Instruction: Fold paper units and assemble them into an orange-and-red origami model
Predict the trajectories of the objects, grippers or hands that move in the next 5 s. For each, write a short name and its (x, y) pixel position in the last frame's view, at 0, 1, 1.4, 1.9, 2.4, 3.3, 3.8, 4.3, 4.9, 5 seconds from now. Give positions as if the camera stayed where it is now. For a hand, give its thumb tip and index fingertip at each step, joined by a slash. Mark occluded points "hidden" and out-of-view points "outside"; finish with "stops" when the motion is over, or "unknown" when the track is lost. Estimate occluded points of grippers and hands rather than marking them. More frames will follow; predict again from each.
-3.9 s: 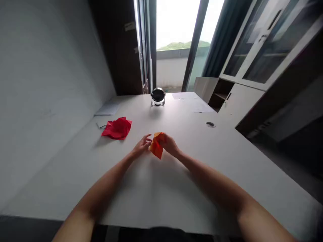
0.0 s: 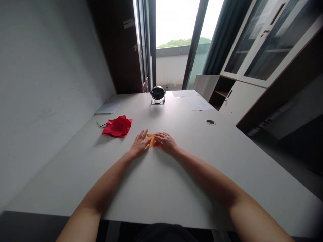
orange origami paper: (152, 141) (154, 136) (154, 135) (155, 136) (157, 135) (154, 134) (153, 139) stops
left hand: (148, 145)/(152, 139) (151, 139)/(153, 133) (152, 140)/(151, 135) (151, 139)/(149, 136) (154, 139)/(155, 133) (152, 138)/(153, 133) (154, 137)/(154, 132) (151, 135)/(153, 135) stops
right hand: (157, 141)/(153, 138) (159, 136)/(155, 135) (159, 136)/(159, 136) (161, 134)/(161, 134) (163, 132)/(164, 130) (160, 132)/(159, 135) (158, 136)/(159, 137) (157, 137)/(158, 136) (161, 131)/(159, 140) (162, 130)/(159, 140)

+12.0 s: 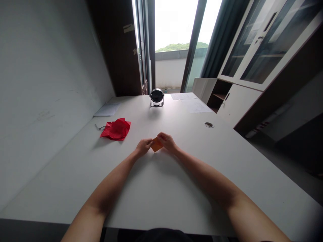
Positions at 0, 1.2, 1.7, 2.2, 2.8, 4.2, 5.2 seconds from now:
orange origami paper: (156, 145) (154, 136) (156, 138) (156, 137) (153, 134) (154, 139) (153, 141)
left hand: (154, 142)/(153, 147) (150, 137)/(150, 140) (153, 138)/(153, 141) (153, 139)/(154, 141) (152, 139)/(153, 139) (153, 139)/(154, 138) (152, 139)/(152, 140)

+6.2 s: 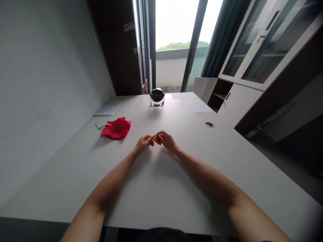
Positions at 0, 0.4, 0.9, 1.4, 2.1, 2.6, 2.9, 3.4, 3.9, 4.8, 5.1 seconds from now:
left hand: (153, 137)/(154, 140) (154, 139)/(155, 141) (152, 138)/(152, 139) (152, 137)/(151, 138) (151, 137)/(151, 139) (151, 137)/(151, 138) (152, 139)/(153, 139) (153, 140)/(153, 140) (151, 138)/(151, 139) (147, 135)/(147, 136) (146, 134)/(146, 135)

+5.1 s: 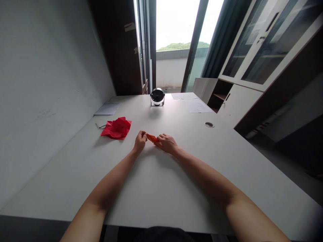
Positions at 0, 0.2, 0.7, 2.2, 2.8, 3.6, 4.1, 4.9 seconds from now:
orange origami paper: (153, 139) (153, 138) (154, 138) (155, 141) (154, 140) (153, 136) (153, 135) (183, 124)
left hand: (147, 134)/(146, 135) (147, 134)/(147, 136) (150, 137)/(150, 135) (154, 142)/(153, 143) (152, 141)/(151, 142) (150, 137)/(151, 138) (146, 135)/(148, 138) (144, 134)/(145, 137)
right hand: (155, 144)/(157, 142) (156, 142)/(158, 140) (158, 140)/(158, 141) (157, 142)/(158, 143) (158, 141)/(159, 142) (158, 139)/(161, 141) (161, 135)/(160, 139) (186, 124)/(183, 127)

